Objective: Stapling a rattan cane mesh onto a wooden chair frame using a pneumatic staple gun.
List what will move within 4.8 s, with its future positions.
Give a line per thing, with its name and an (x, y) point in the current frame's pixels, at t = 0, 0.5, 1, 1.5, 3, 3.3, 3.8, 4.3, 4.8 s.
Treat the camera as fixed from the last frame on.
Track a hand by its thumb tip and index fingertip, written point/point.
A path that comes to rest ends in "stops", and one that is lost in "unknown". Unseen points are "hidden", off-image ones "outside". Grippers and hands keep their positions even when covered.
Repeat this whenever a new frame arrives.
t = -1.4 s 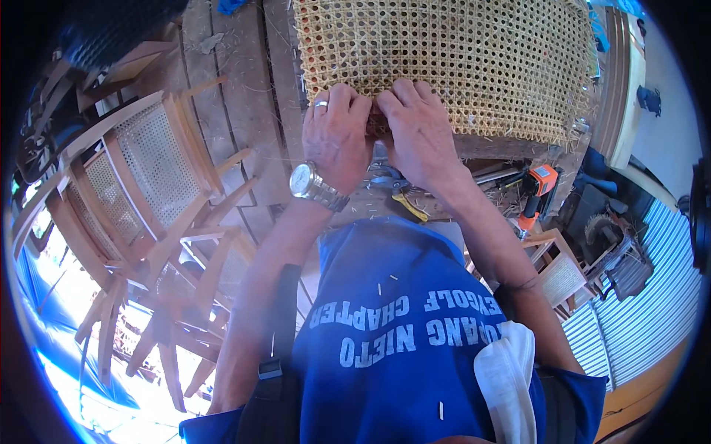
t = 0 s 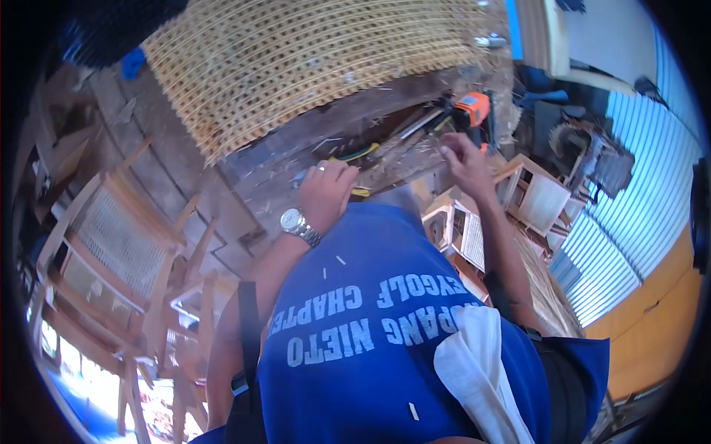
black and yellow screwdriver: hidden hidden (390, 179) (213, 197) (184, 150) (170, 167) (169, 172) (293, 182) (337, 150)
metal-handled hammer: (411, 129) (411, 129) (413, 134) (419, 160) (279, 28) (297, 13) (313, 34) (422, 153) (414, 151)
left hand: (356, 187)/(353, 176) (433, 142)/(433, 137) (373, 200)/(377, 184) (221, 198)/(223, 173) (196, 145)/(188, 135) (187, 152)/(178, 139) (183, 163)/(178, 152) (310, 182)/(301, 172) (352, 163)/(342, 157)
right hand: (442, 149)/(446, 137) (459, 136)/(461, 127) (438, 124)/(433, 112) (439, 159)/(431, 150) (356, 45)/(330, 24) (371, 44)/(344, 26) (388, 62)/(363, 39) (455, 150)/(444, 151) (446, 153)/(438, 153)

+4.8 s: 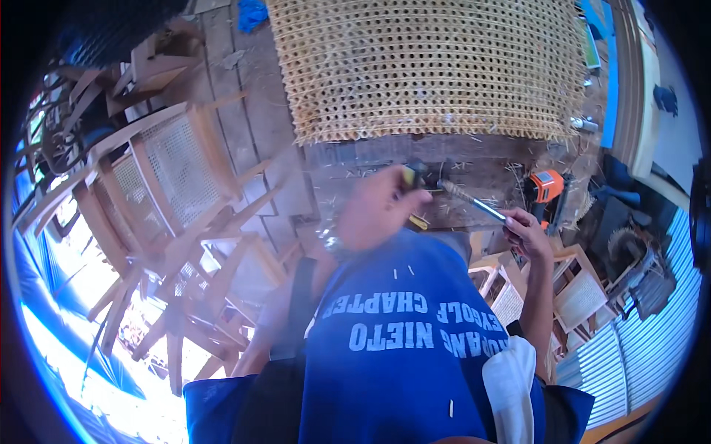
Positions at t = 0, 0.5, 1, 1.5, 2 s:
black and yellow screwdriver: (412, 178) (283, 116) (290, 114) (279, 121) (264, 125)
metal-handled hammer: (480, 205) (487, 170) (433, 119) (410, 130) (416, 78)
left hand: (421, 195)/(414, 185) (292, 112)/(285, 102) (310, 117)/(300, 102) (295, 121)/(286, 105) (285, 124)/(276, 109)
right hand: (507, 218)/(500, 215) (519, 195)/(508, 179) (475, 164)/(467, 137) (472, 135)/(459, 106) (467, 118)/(454, 95)

